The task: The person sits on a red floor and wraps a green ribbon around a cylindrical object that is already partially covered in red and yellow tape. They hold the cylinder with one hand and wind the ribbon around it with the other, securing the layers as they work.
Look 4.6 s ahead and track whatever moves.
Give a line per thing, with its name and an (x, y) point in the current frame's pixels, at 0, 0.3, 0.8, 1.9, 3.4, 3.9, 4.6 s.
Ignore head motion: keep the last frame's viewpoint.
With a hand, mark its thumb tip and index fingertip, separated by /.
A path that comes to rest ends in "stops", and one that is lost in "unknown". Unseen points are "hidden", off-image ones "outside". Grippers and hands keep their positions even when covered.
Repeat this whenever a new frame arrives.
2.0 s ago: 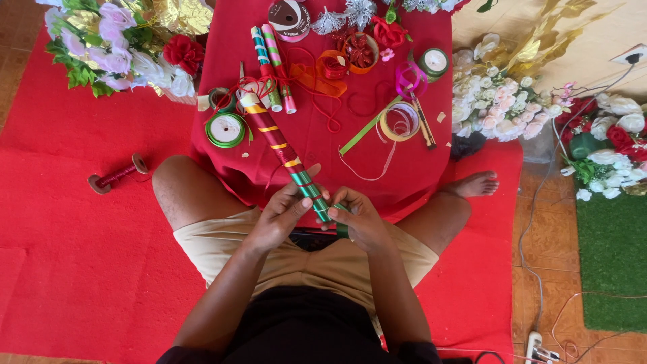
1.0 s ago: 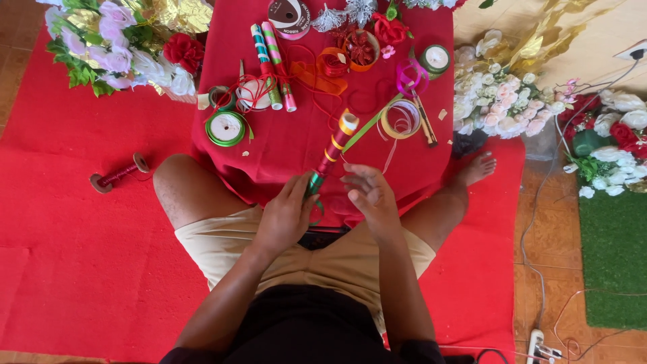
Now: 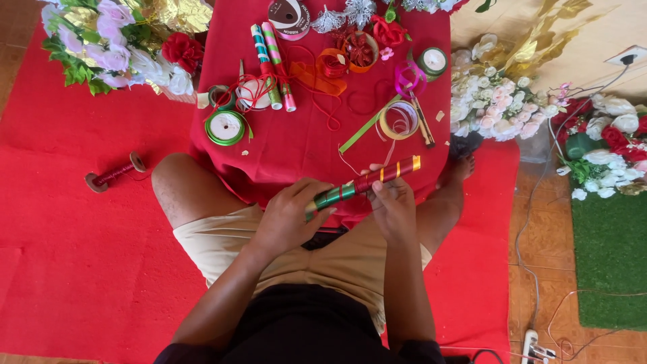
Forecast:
tube wrapped in red and yellow ribbon: (364, 184) (366, 186) (366, 187) (357, 184) (304, 172) (305, 178) (310, 180)
green satin ribbon strip: (329, 198) (330, 204) (327, 204) (328, 197) (334, 212) (339, 219) (341, 230)
left hand: (331, 208)/(334, 185) (339, 223)/(339, 187) (337, 210)/(335, 189) (337, 201)/(335, 187) (326, 202)/(331, 180) (329, 208)/(335, 185) (326, 214)/(336, 198)
right hand: (374, 183)/(372, 169) (377, 189)/(374, 168) (375, 192)/(374, 171) (356, 189)/(364, 174) (326, 212)/(331, 191) (338, 208)/(340, 192) (335, 206)/(346, 201)

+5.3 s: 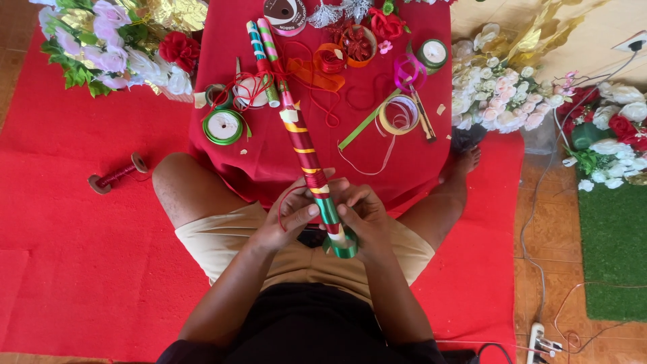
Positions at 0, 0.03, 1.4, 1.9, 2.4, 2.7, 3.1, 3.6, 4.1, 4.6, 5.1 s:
tube wrapped in red and yellow ribbon: (313, 174) (314, 173) (307, 171) (298, 179) (298, 177) (298, 177) (297, 182) (317, 162) (308, 172) stops
green satin ribbon strip: (337, 227) (337, 228) (339, 214) (337, 214) (335, 211) (334, 213) (334, 218) (344, 204) (339, 209) (334, 215) (334, 216)
left hand: (321, 209)/(332, 166) (321, 207)/(331, 166) (320, 190)/(319, 166) (299, 180)/(301, 157) (298, 176)/(300, 159) (298, 178)/(300, 160) (298, 184)/(303, 163) (311, 190)/(309, 183) (327, 191)/(320, 184) (323, 196)/(322, 184) (319, 196)/(322, 183)
right hand: (333, 209)/(350, 209) (336, 206)/(352, 208) (341, 195)/(353, 188) (335, 199)/(346, 194) (336, 201)/(347, 193) (335, 199)/(344, 193) (328, 206)/(340, 198) (344, 194)/(359, 192) (336, 202)/(347, 196) stops

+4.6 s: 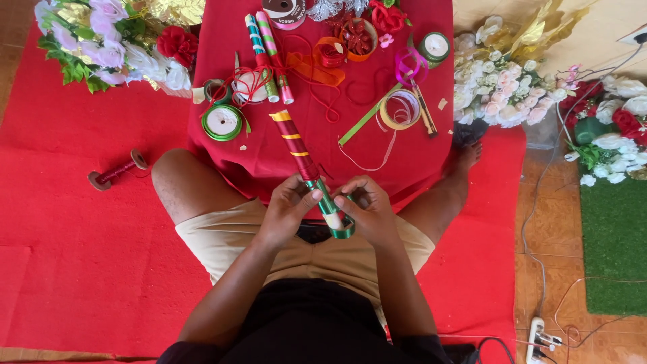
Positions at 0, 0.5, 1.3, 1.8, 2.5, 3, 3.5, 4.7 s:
green satin ribbon strip: (334, 212) (333, 213) (332, 213) (336, 207) (331, 208) (333, 206) (333, 208) (338, 200)
left hand: (322, 192)/(321, 181) (318, 193)/(322, 180) (309, 193)/(319, 169) (310, 180)/(309, 171) (316, 187)/(311, 174) (314, 187)/(310, 171) (312, 190)/(312, 171) (321, 186)/(301, 178)
right hand: (336, 200)/(345, 191) (336, 200)/(345, 193) (334, 198)/(342, 193) (333, 191)/(345, 190) (332, 197)/(343, 193) (335, 192)/(346, 190) (331, 191)/(341, 186) (323, 190)/(338, 186)

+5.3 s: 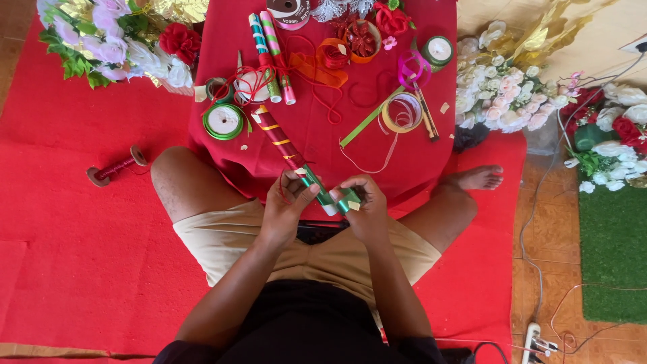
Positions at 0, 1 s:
left hand: (316, 186)/(300, 180) (309, 196)/(321, 176)
right hand: (332, 192)/(345, 187) (321, 205)/(334, 200)

